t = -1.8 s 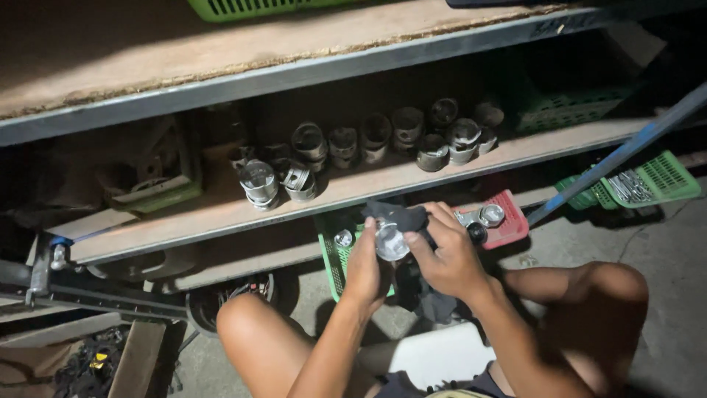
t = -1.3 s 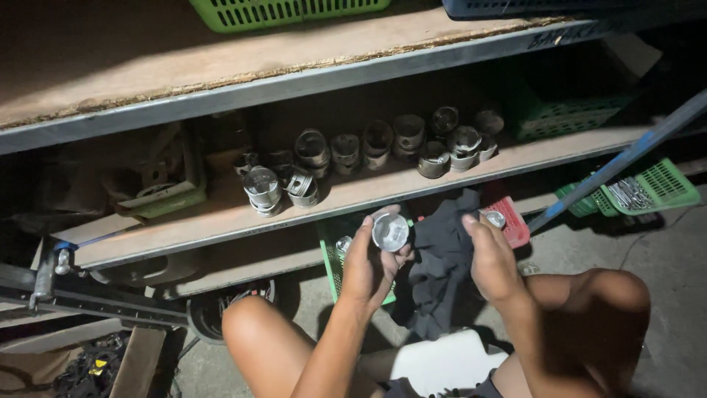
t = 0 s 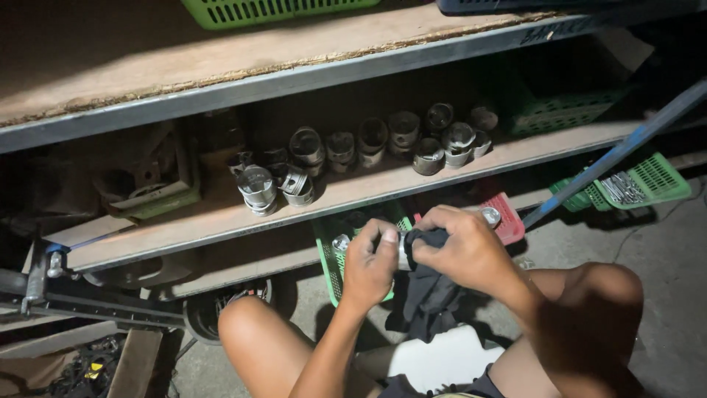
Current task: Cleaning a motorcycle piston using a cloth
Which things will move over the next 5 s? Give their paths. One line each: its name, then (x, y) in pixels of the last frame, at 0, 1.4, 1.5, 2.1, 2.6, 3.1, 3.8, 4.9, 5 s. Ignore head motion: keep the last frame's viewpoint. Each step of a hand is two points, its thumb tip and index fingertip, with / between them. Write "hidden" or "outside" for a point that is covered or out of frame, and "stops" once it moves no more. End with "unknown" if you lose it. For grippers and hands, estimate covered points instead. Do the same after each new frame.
dark cloth: (429, 285) (422, 316) (424, 314) (422, 274) (424, 280) (444, 271) (419, 294) (410, 273) (412, 266)
small shiny silver piston: (400, 248) (389, 245) (394, 246) (399, 233) (402, 242) (394, 234) (381, 248) (358, 242) (358, 242)
left hand: (392, 234)/(401, 239) (391, 239)/(391, 227) (404, 249)/(393, 226) (380, 221)/(397, 234) (388, 226)/(401, 244) (389, 224)/(388, 226) (398, 260)/(382, 226) (405, 276)/(396, 264) (401, 275)/(392, 259)
right hand: (414, 246)/(419, 233) (420, 275)/(400, 267) (427, 268)/(408, 263) (398, 259)/(407, 230) (419, 229)/(424, 257) (483, 207)/(469, 220) (410, 270)/(408, 254) (407, 232)/(402, 222) (407, 250)/(416, 220)

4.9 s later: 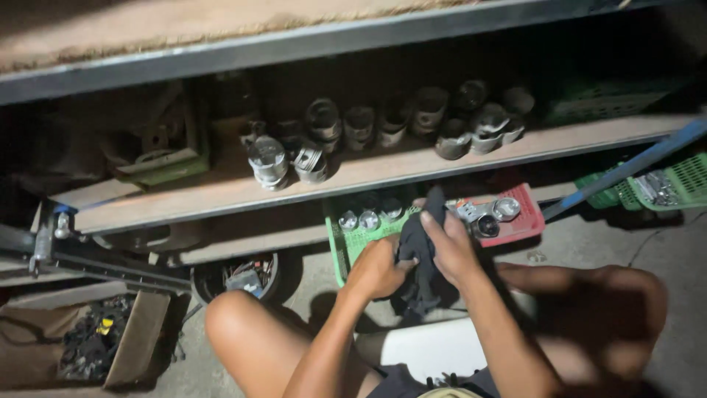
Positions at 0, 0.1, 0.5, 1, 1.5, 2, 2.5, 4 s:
dark cloth: (422, 260) (425, 252) (456, 256) (461, 263) (459, 264) (456, 254) (464, 258) (451, 273)
tarnished brownish piston: (452, 139) (452, 139) (452, 139) (456, 142) (446, 169) (438, 193) (449, 215) (447, 224)
left hand: (418, 263)/(408, 249) (413, 261)/(405, 243) (449, 187)/(436, 166) (461, 157)/(436, 148) (451, 184)/(430, 157) (434, 211)/(422, 175) (439, 231)/(429, 190) (438, 236)/(435, 193)
right hand: (423, 216)/(418, 205) (422, 235)/(434, 204) (469, 215)/(466, 216) (475, 233)/(462, 231) (478, 229)/(462, 234) (457, 230)/(455, 217) (440, 233)/(447, 218) (468, 228)/(438, 227)

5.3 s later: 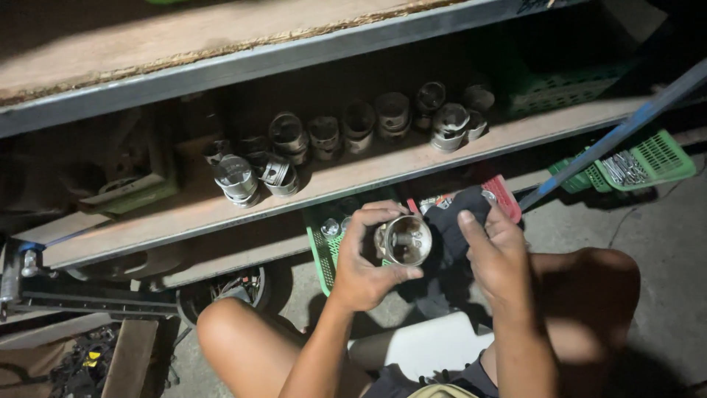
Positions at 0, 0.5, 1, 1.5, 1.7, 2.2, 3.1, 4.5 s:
dark cloth: (451, 252) (446, 276) (444, 280) (453, 279) (451, 282) (434, 291) (429, 265) (453, 298)
tarnished brownish piston: (403, 241) (408, 239) (409, 243) (407, 248) (397, 240) (388, 225) (394, 235) (409, 244)
left hand: (425, 278)/(395, 219) (435, 266)/(384, 233) (434, 266)/(392, 247) (418, 285)/(378, 246) (394, 267)/(371, 231) (366, 233)/(374, 218) (399, 272)/(375, 215) (381, 260)/(409, 210)
right hand: (465, 217)/(463, 202) (469, 238)/(459, 224) (462, 234)/(448, 223) (467, 251)/(456, 232) (469, 252)/(455, 235) (420, 279)/(416, 242) (427, 258)/(414, 228) (486, 253)/(451, 233)

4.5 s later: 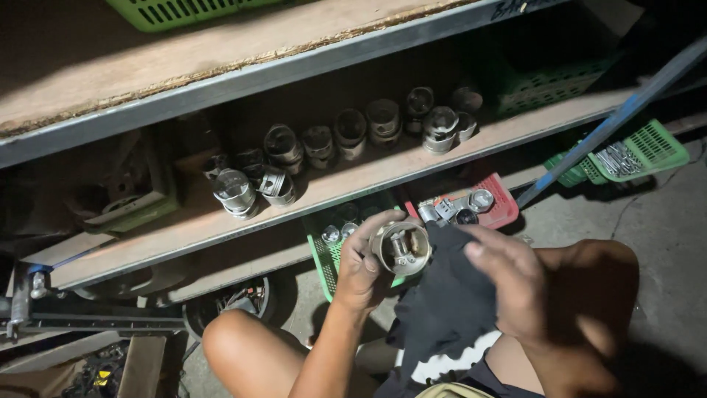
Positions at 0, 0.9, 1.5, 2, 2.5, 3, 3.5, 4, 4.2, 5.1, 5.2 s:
dark cloth: (447, 298) (460, 274) (418, 293) (418, 295) (422, 295) (409, 291) (427, 284) (418, 287) (419, 308) (442, 289) (455, 280)
tarnished brownish piston: (402, 248) (390, 247) (388, 251) (392, 249) (389, 242) (379, 233) (408, 231) (395, 239) (392, 245) (367, 263) (359, 259)
left hand: (373, 265)/(401, 214) (356, 225)/(394, 224) (374, 227)/(392, 241) (378, 222)/(381, 254) (370, 217)/(401, 227) (349, 231)/(387, 215) (318, 217)/(400, 212) (361, 218)/(405, 237) (357, 228)/(398, 227) (342, 221)/(382, 235) (340, 217)/(378, 234)
right hand: (477, 253)/(444, 235) (474, 241)/(499, 211) (421, 292)/(407, 267) (425, 270)/(411, 259) (426, 280)/(400, 262) (417, 293)/(382, 259) (430, 252)/(414, 228) (416, 293)/(408, 263) (417, 306)/(402, 274) (466, 278)/(435, 257) (491, 257)/(460, 246)

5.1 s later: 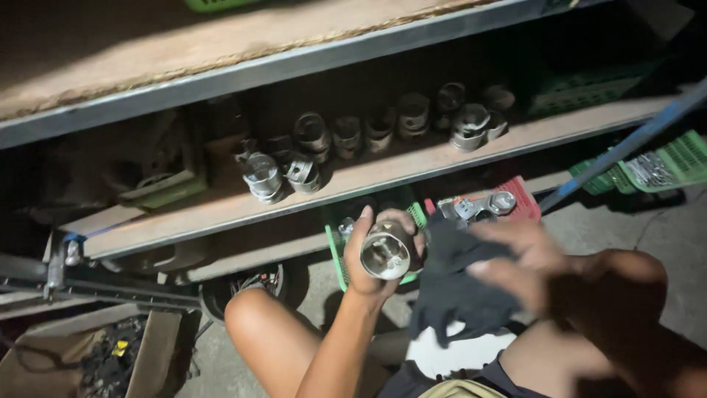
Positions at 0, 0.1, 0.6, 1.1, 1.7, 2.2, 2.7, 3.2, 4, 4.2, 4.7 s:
dark cloth: (462, 282) (475, 274) (455, 288) (425, 286) (431, 302) (456, 300) (469, 265) (451, 266) (467, 252) (469, 269) (460, 276)
tarnished brownish piston: (387, 252) (379, 247) (404, 244) (402, 237) (416, 249) (414, 263) (412, 269) (415, 271) (433, 284) (429, 282) (428, 277)
left hand: (364, 209)/(403, 225) (363, 205)/(400, 223) (367, 211)/(414, 214) (370, 221)/(401, 211) (392, 227)/(413, 222) (395, 241)/(432, 237) (387, 245)/(422, 242) (401, 242)/(415, 232) (405, 260)/(442, 250) (400, 260)/(432, 248) (397, 254)/(431, 244)
right hand: (487, 272)/(457, 250) (514, 254)/(482, 241) (489, 278)/(479, 252) (434, 284)/(435, 276) (443, 287)/(446, 280) (461, 291)/(428, 248) (488, 255)/(489, 211) (453, 271)/(443, 249) (468, 227)/(456, 221) (496, 247)/(495, 239) (450, 250)/(446, 251)

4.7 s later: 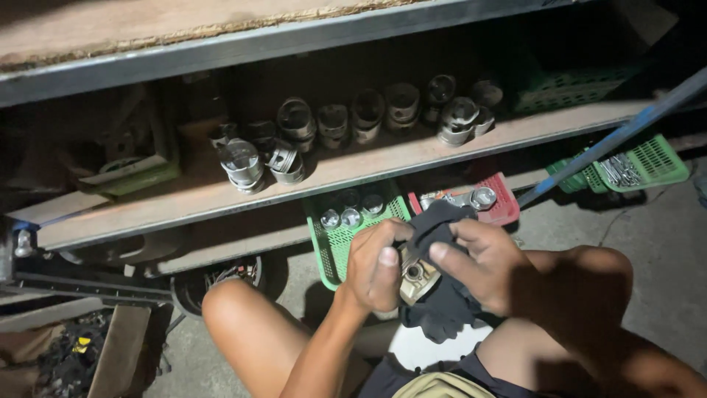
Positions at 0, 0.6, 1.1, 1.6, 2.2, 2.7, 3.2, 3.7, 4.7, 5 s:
dark cloth: (444, 274) (435, 277) (437, 269) (444, 259) (483, 227) (463, 232) (460, 240) (454, 228) (444, 236) (438, 246)
tarnished brownish piston: (415, 275) (407, 264) (434, 221) (435, 216) (432, 229) (432, 247) (426, 244) (434, 248) (413, 237) (412, 248)
left hand: (386, 251)/(418, 241) (385, 258)/(407, 220) (437, 235)/(391, 194) (436, 241)/(432, 202) (439, 260)/(428, 211) (449, 257)/(425, 219) (423, 245)/(433, 244) (428, 249)/(421, 234) (402, 230)/(413, 225) (427, 262)/(412, 229)
right hand: (435, 248)/(430, 249) (438, 261)/(428, 268) (454, 235)/(424, 227) (479, 235)/(459, 221) (478, 250)/(458, 197) (455, 242)/(440, 220) (438, 254)/(432, 234) (464, 213)/(448, 217) (443, 231)/(428, 229) (424, 243)/(419, 243)

